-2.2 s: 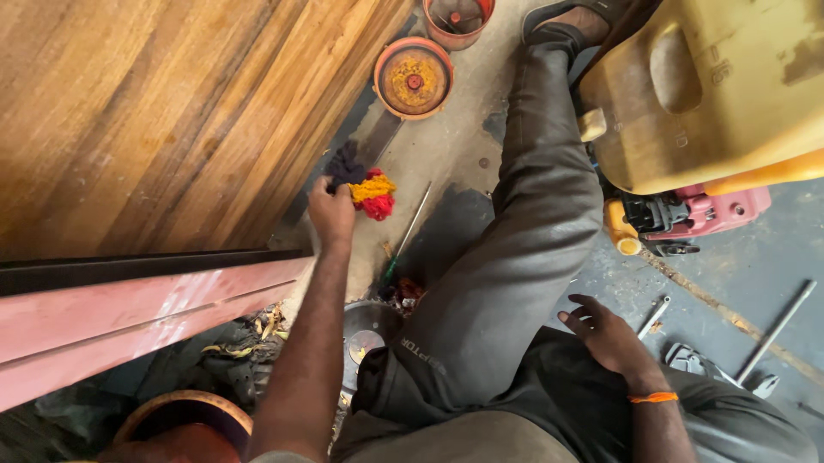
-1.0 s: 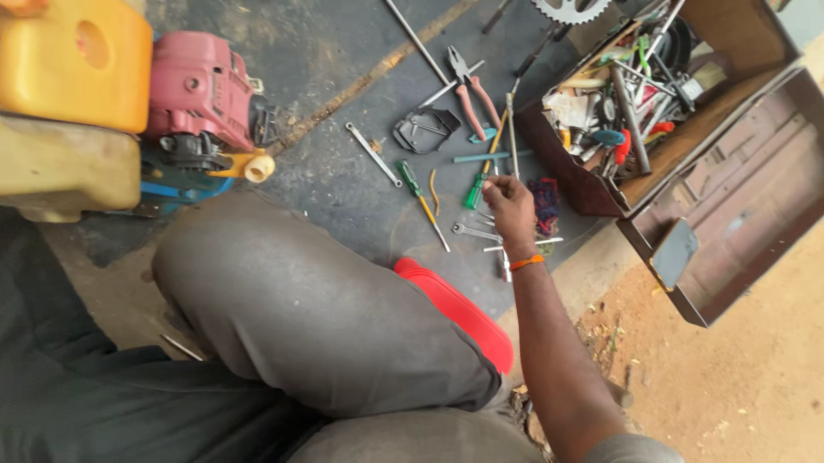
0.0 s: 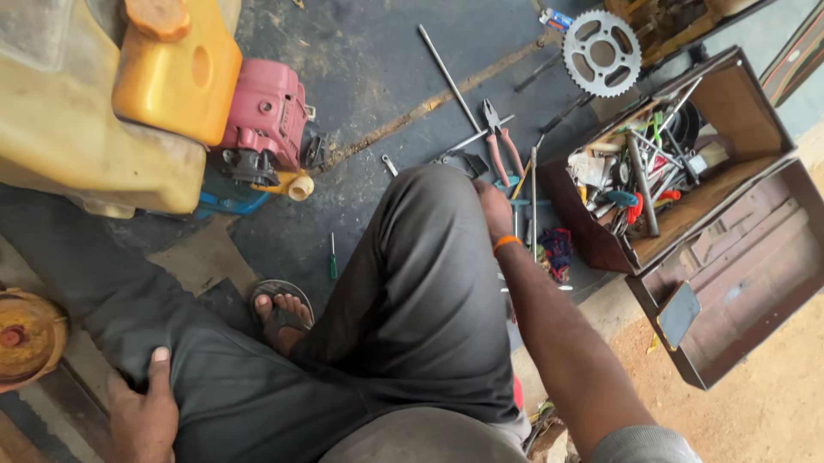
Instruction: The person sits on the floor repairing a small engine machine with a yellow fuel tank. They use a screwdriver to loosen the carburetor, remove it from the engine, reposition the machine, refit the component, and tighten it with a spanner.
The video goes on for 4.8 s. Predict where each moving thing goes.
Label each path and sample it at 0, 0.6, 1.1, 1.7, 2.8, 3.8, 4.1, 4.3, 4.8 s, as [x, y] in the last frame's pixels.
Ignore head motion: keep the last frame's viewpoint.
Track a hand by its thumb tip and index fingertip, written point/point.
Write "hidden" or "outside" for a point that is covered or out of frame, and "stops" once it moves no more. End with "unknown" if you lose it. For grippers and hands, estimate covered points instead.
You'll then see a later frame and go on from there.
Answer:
small metal bolt: hidden hidden [461, 170] hidden [320, 237] [262, 189] [268, 182] stops
small metal bolt: hidden hidden hidden hidden [335, 228] [330, 212] stops
left hand: [164, 348]/[118, 373] [153, 357]/[106, 377] [168, 324]/[126, 350] [183, 322]/[124, 348] [312, 242]/[329, 244] [257, 181]/[263, 183] [256, 170]/[258, 170] [255, 170]/[258, 170] [263, 169]/[260, 164]
right hand: [460, 188]/[465, 184] [437, 181]/[441, 175] [461, 168]/[458, 163] [437, 192]/[443, 187] [320, 241]/[318, 233] [311, 223]/[322, 209] [314, 223]/[324, 211] stops

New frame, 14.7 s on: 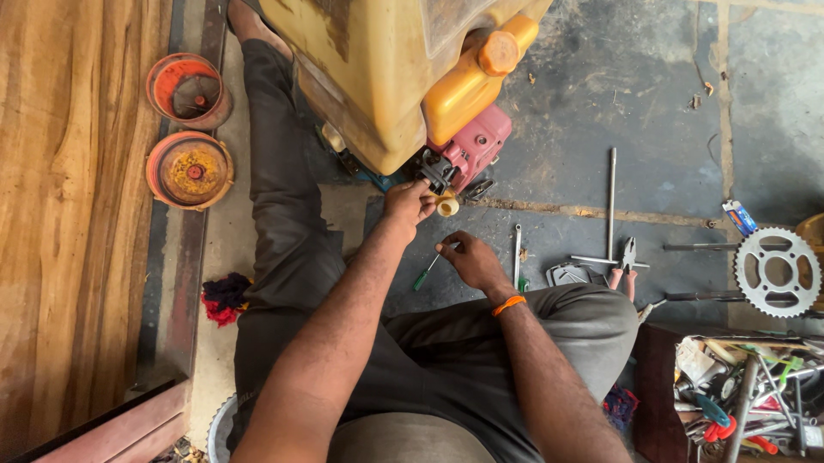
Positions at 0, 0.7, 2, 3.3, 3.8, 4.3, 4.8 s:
left hand: [431, 172]/[431, 180] [430, 175]/[431, 182] [432, 176]/[433, 182] [429, 179]/[436, 189] [433, 175]/[436, 183] [445, 223]/[434, 218] [431, 251]/[428, 237]
right hand: [438, 247]/[447, 244] [438, 249]/[448, 245] [439, 250]/[448, 247] [439, 251]/[449, 247] [437, 249]/[447, 246] [447, 241]/[442, 230] [439, 235]/[439, 228]

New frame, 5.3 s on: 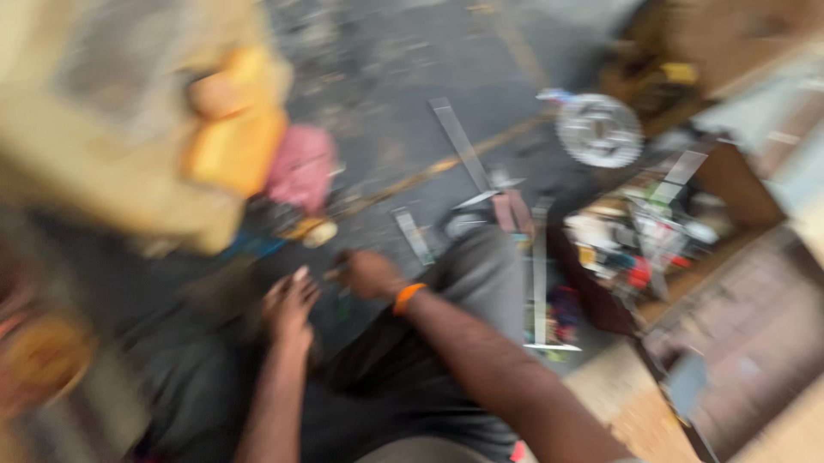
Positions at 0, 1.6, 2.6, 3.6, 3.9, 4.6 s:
left hand: [302, 269]/[301, 272] [247, 224]/[261, 211] [260, 226]/[259, 223] [251, 223]/[248, 223] [237, 225]/[255, 233] [257, 224]/[283, 222]

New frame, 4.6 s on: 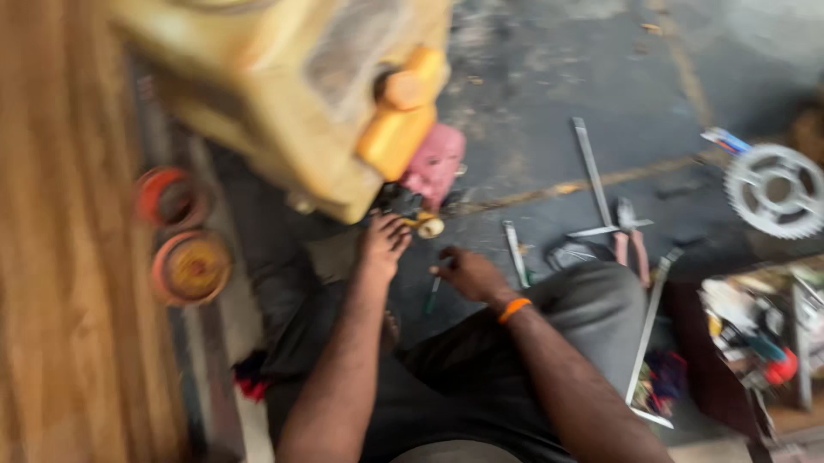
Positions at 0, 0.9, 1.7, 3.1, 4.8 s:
left hand: [376, 205]/[398, 208] [392, 207]/[393, 207] [401, 201]/[400, 201] [397, 203]/[400, 209] [385, 188]/[391, 191]
right hand: [432, 270]/[443, 254] [433, 272]/[443, 258] [435, 270]/[445, 256] [433, 274]/[442, 261] [590, 324]/[633, 287]

